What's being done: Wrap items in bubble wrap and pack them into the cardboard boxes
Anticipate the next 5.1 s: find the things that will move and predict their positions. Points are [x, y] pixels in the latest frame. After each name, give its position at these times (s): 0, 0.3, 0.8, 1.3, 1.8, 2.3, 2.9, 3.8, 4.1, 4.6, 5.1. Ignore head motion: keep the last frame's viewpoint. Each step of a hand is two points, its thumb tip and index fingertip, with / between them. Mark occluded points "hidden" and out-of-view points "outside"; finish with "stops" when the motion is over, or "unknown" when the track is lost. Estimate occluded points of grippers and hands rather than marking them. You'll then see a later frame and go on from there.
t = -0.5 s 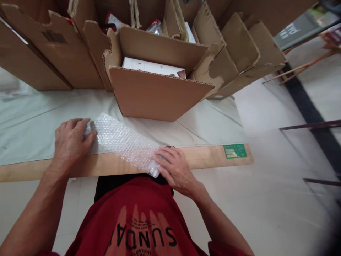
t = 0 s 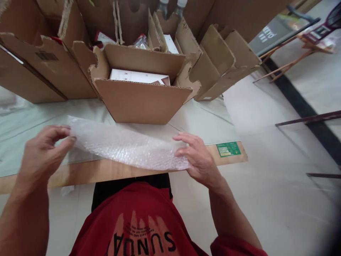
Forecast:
bubble wrap strip: [127, 146] [130, 138] [128, 141] [131, 142] [133, 141] [129, 142] [124, 142] [131, 145] [110, 156] [104, 145] [100, 136]
left hand: [74, 136]/[72, 135] [84, 142]/[78, 132] [123, 148]/[124, 127] [95, 146]/[100, 135] [86, 135]/[86, 135] [84, 156]/[91, 152] [118, 151]/[118, 134] [90, 143]/[89, 142] [70, 123]/[68, 113] [75, 164]/[87, 149] [94, 160]/[89, 148]
right hand: [186, 156]/[175, 157] [184, 141]/[173, 139] [132, 144]/[127, 130] [171, 143]/[165, 137] [179, 134]/[175, 135] [184, 149]/[174, 149] [132, 151]/[127, 140] [170, 141]/[169, 142] [144, 178]/[133, 158] [116, 179]/[110, 174] [122, 164]/[118, 153]

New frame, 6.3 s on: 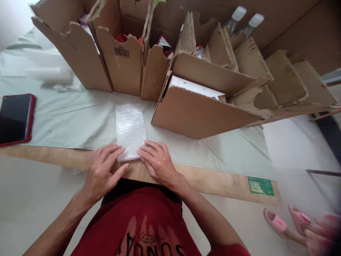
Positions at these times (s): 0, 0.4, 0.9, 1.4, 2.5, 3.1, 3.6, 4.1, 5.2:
bubble wrap strip: [131, 134] [132, 136] [133, 139] [132, 158] [294, 84] [240, 105] [235, 103] [238, 106] [238, 106]
open cardboard box holding a white carton: [201, 104] [201, 104] [201, 104] [201, 104] [201, 104] [201, 104] [201, 104] [203, 107] [202, 87]
left hand: [124, 160]/[124, 150] [123, 150]/[123, 141] [123, 145]/[123, 135] [131, 168]/[129, 156] [160, 140]/[156, 137] [161, 147]/[157, 143] [162, 145]/[156, 142] [166, 124]/[155, 91] [191, 136]/[171, 85]
right hand: [142, 157]/[135, 154] [140, 158]/[136, 149] [141, 153]/[139, 144] [143, 165]/[139, 159] [311, 88]/[308, 75] [243, 104]/[232, 103] [238, 105]/[229, 106] [226, 134]/[233, 114] [317, 159]/[290, 115]

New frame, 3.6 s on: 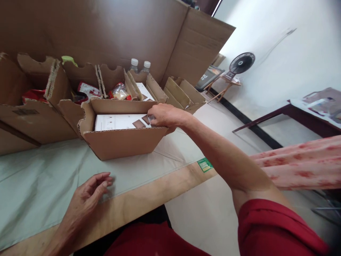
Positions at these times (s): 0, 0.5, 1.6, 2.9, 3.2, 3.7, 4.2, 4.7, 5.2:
open cardboard box holding a white carton: [127, 133] [128, 132] [84, 138] [115, 162] [133, 159] [194, 133] [187, 129] [178, 112] [173, 105]
left hand: [110, 179]/[109, 175] [104, 158]/[82, 132] [95, 176]/[58, 143] [99, 189]/[86, 171] [115, 183]/[105, 167] [140, 172]/[142, 161] [141, 174]/[145, 165] stops
right hand: [154, 120]/[152, 121] [155, 144]/[156, 126] [161, 159]/[160, 127] [164, 182]/[157, 131] [172, 178]/[175, 134] [192, 150]/[220, 142] [185, 147]/[212, 137] [172, 127]/[198, 118] [160, 132]/[170, 118]

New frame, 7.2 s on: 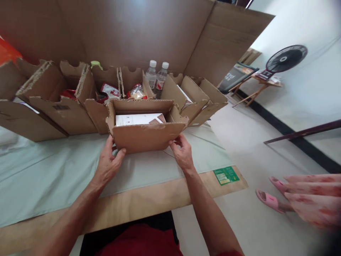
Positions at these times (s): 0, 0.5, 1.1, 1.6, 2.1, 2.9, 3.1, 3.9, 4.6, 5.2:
open cardboard box holding a white carton: [145, 129] [154, 132] [164, 128] stops
bubble wrap strip: hidden hidden outside outside outside [119, 180] [113, 178] [134, 176] [133, 176] [130, 176]
left hand: [124, 147]/[120, 135] [128, 155]/[127, 141] [135, 158]/[132, 140] [122, 158]/[122, 143] outside [72, 187]/[79, 176] [95, 193]/[89, 161] [94, 172]/[93, 159] [115, 189]/[118, 168] [92, 183]/[84, 181]
right hand: [168, 141]/[169, 136] [171, 150]/[173, 142] [176, 149]/[179, 146] [141, 164]/[140, 162] [114, 169]/[111, 170] [123, 175]/[121, 174] [123, 182]/[117, 183] [179, 163]/[180, 158] [157, 181]/[155, 168] [169, 162]/[168, 160]

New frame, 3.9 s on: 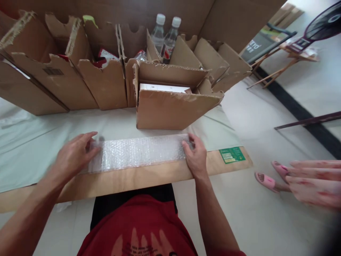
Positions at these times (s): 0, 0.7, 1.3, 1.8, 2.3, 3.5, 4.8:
bubble wrap strip: [140, 152] [139, 152] [136, 153] [127, 164] [123, 164] [113, 147] [108, 155]
left hand: [100, 145]/[98, 134] [121, 162]/[124, 143] [98, 156]/[91, 154] [86, 127]/[83, 119] [96, 187]/[110, 169] [109, 173]/[110, 162] [100, 164]/[100, 154]
right hand: [187, 140]/[188, 136] [162, 157]/[161, 146] [175, 140]/[175, 139] [166, 181]/[155, 166] [143, 188]/[136, 185] [130, 163]/[123, 160] [121, 163]/[118, 154]

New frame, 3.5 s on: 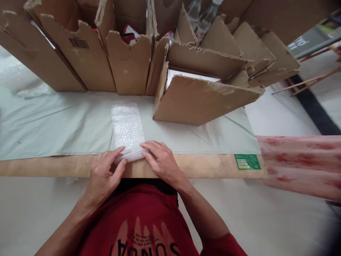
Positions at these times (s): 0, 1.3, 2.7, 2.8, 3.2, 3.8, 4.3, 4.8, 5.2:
open cardboard box holding a white carton: [200, 90] [200, 90] [200, 90] [200, 90] [200, 90] [200, 90] [200, 90] [200, 90] [195, 104]
bubble wrap strip: [128, 134] [123, 141] [130, 156] [133, 157] hidden [258, 71] [240, 75] [308, 81] [308, 81]
left hand: [123, 159]/[125, 148] [115, 149]/[115, 139] [124, 158]/[123, 152] [128, 157]/[126, 152] [152, 126]/[151, 122] [153, 125]/[154, 122] [153, 126]/[154, 123] [156, 123]/[150, 101] [164, 134]/[153, 107]
right hand: [144, 153]/[137, 148] [135, 151]/[132, 141] [137, 168]/[140, 137] [143, 167]/[143, 142] [279, 97]/[286, 66] [243, 85]/[236, 75] [231, 86]/[218, 83] [254, 120]/[258, 106] [214, 127]/[219, 114]

